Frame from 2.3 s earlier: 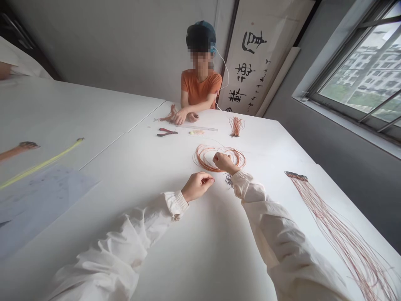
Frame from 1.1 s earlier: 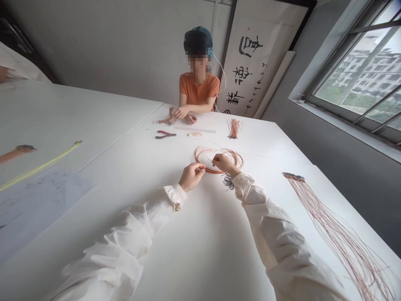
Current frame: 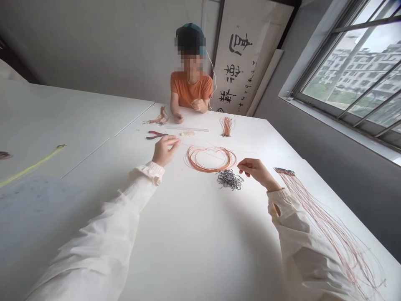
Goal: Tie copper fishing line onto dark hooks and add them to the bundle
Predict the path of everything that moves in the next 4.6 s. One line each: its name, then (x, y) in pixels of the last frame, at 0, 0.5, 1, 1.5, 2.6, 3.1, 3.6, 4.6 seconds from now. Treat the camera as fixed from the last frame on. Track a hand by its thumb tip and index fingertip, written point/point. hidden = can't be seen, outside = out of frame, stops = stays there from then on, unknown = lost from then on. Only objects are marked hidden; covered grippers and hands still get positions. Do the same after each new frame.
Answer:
copper fishing line strand: (210, 153) (184, 198) (165, 177) (163, 177) (166, 173) (176, 171) (180, 171) (189, 170)
left hand: (179, 142)/(181, 142) (157, 169)/(162, 164) (216, 200)/(215, 207) (211, 195)/(216, 196) (209, 202)/(213, 199) (212, 198)/(216, 194) (214, 199)/(219, 193) (221, 196)/(225, 194)
right hand: (240, 166)/(239, 168) (221, 200)/(221, 204) (222, 196)/(219, 193) (224, 193)/(221, 191) (225, 199)/(221, 198) (222, 204)/(220, 206) (220, 206)/(218, 206) (224, 201)/(220, 202)

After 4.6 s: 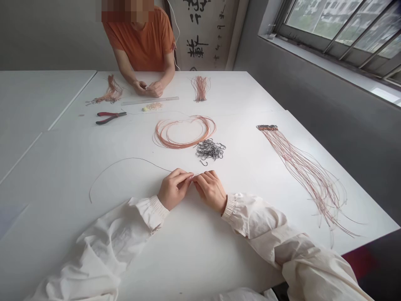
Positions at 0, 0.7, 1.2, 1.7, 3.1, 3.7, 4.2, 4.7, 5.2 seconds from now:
copper fishing line strand: (139, 159) (134, 159) (128, 161) (127, 165) stops
left hand: (191, 178)/(195, 175) (189, 180)/(194, 178) (187, 181)/(190, 180) (187, 182)/(190, 185) (191, 178)/(196, 178) (191, 177)/(194, 178) (187, 183)/(196, 183) (192, 177)/(194, 181) (193, 177)/(196, 180)
right hand: (195, 182)/(192, 184) (195, 178)/(194, 178) (200, 172)/(200, 173) (193, 177)/(195, 179) (200, 172)/(201, 174) (204, 169)/(203, 170) (198, 178)/(194, 181) (196, 179)/(194, 178) (196, 179)/(195, 175)

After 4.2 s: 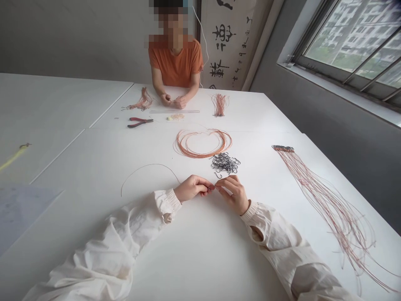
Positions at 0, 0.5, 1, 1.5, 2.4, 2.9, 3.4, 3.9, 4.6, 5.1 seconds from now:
copper fishing line strand: (160, 165) (161, 163) (162, 164) (161, 164) (183, 171) (231, 253) (225, 236) (225, 230) (218, 239) (216, 228)
dark fishing hook: (212, 187) (213, 185) (214, 185) (212, 189) (219, 193) (227, 198) (204, 167) (204, 168) (214, 177) (216, 181)
left hand: (208, 190)/(216, 191) (214, 185)/(214, 189) (215, 185)/(215, 188) (213, 188)/(214, 192) (242, 228)/(250, 234) (225, 209)/(227, 218) (208, 176)/(205, 179) (202, 168)/(201, 170) (212, 177)/(216, 178) (215, 181)/(220, 183)
right hand: (218, 187)/(214, 189) (217, 187)/(215, 186) (217, 187)/(216, 184) (217, 188)/(215, 191) (215, 185)/(201, 188) (238, 164)/(237, 161) (222, 198)/(217, 201) (224, 186)/(222, 190) (224, 183)/(225, 189) (225, 188)/(224, 187)

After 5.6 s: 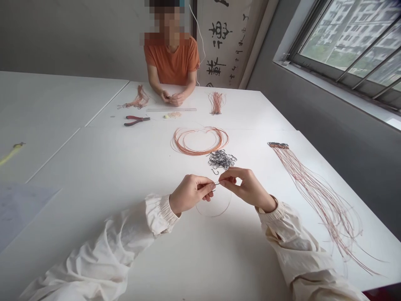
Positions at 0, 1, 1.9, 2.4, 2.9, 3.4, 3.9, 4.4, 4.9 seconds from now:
copper fishing line strand: (213, 217) (212, 217) (209, 216) (209, 213) (209, 214) (209, 213) (208, 212) (204, 216) (217, 211)
dark fishing hook: (215, 186) (214, 187) (215, 186) (214, 184) (214, 185) (214, 184) (215, 187) (211, 196) (213, 195)
left hand: (217, 186)/(215, 195) (216, 187)/(216, 197) (217, 185)/(215, 194) (216, 184)/(215, 194) (215, 185)/(216, 193) (215, 185)/(216, 194) (216, 187)/(217, 194) (209, 189)/(217, 197) (216, 195)/(216, 202)
right hand: (222, 182)/(219, 185) (222, 187)/(216, 190) (221, 185)/(217, 188) (220, 185)/(218, 185) (221, 186)/(218, 183) (222, 185)/(219, 186) (222, 186)/(219, 190) (222, 190)/(217, 196) (220, 192)/(217, 196)

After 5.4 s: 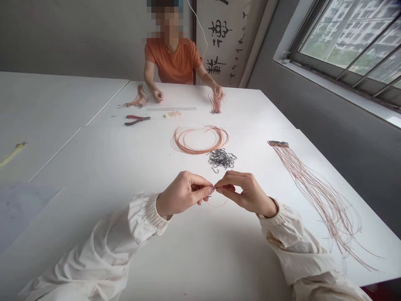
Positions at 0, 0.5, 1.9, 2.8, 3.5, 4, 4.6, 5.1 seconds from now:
copper fishing line strand: (216, 207) (215, 206) (212, 204) (217, 216) (213, 192) (218, 197) (210, 200) (214, 202)
dark fishing hook: (212, 191) (214, 190) (210, 175) (217, 190) (212, 176) (217, 189) (212, 178) (213, 185)
left hand: (215, 191)/(214, 200) (214, 191)/(217, 198) (210, 176)/(209, 184) (216, 193)/(213, 203) (209, 178)/(210, 186) (216, 191)/(213, 201) (212, 180)/(213, 186) (213, 181)/(216, 190)
right hand: (220, 190)/(216, 191) (221, 188)/(218, 192) (218, 182)/(218, 182) (219, 184)/(220, 187) (220, 185)/(215, 188) (218, 184)/(219, 188) (218, 179)/(216, 178) (220, 181)/(219, 184)

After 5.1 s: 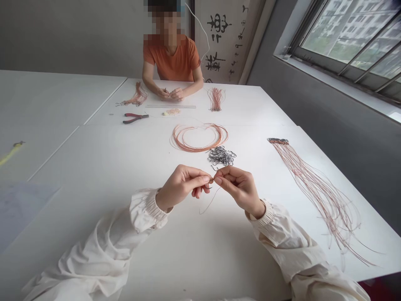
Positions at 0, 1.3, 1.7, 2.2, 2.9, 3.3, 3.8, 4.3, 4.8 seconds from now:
copper fishing line strand: (211, 200) (211, 194) (220, 208) (213, 187) (211, 192) (212, 188) (211, 196) (212, 179) (211, 175)
dark fishing hook: (211, 183) (210, 180) (215, 192) (211, 178) (209, 176) (211, 183) (210, 178) (211, 182) (208, 176)
left hand: (210, 179)/(213, 188) (208, 181)/(207, 191) (212, 193)/(214, 202) (207, 179)/(208, 188) (206, 179)/(208, 186) (210, 185)/(208, 197) (208, 181)/(209, 187) (209, 177)/(214, 184) (208, 176)/(209, 183)
right hand: (217, 179)/(217, 182) (217, 184)/(214, 187) (216, 187)/(217, 189) (218, 184)/(213, 189) (213, 181)/(215, 184) (216, 182)/(214, 185) (214, 182)/(216, 183) (217, 177)/(217, 179) (215, 177)/(216, 179)

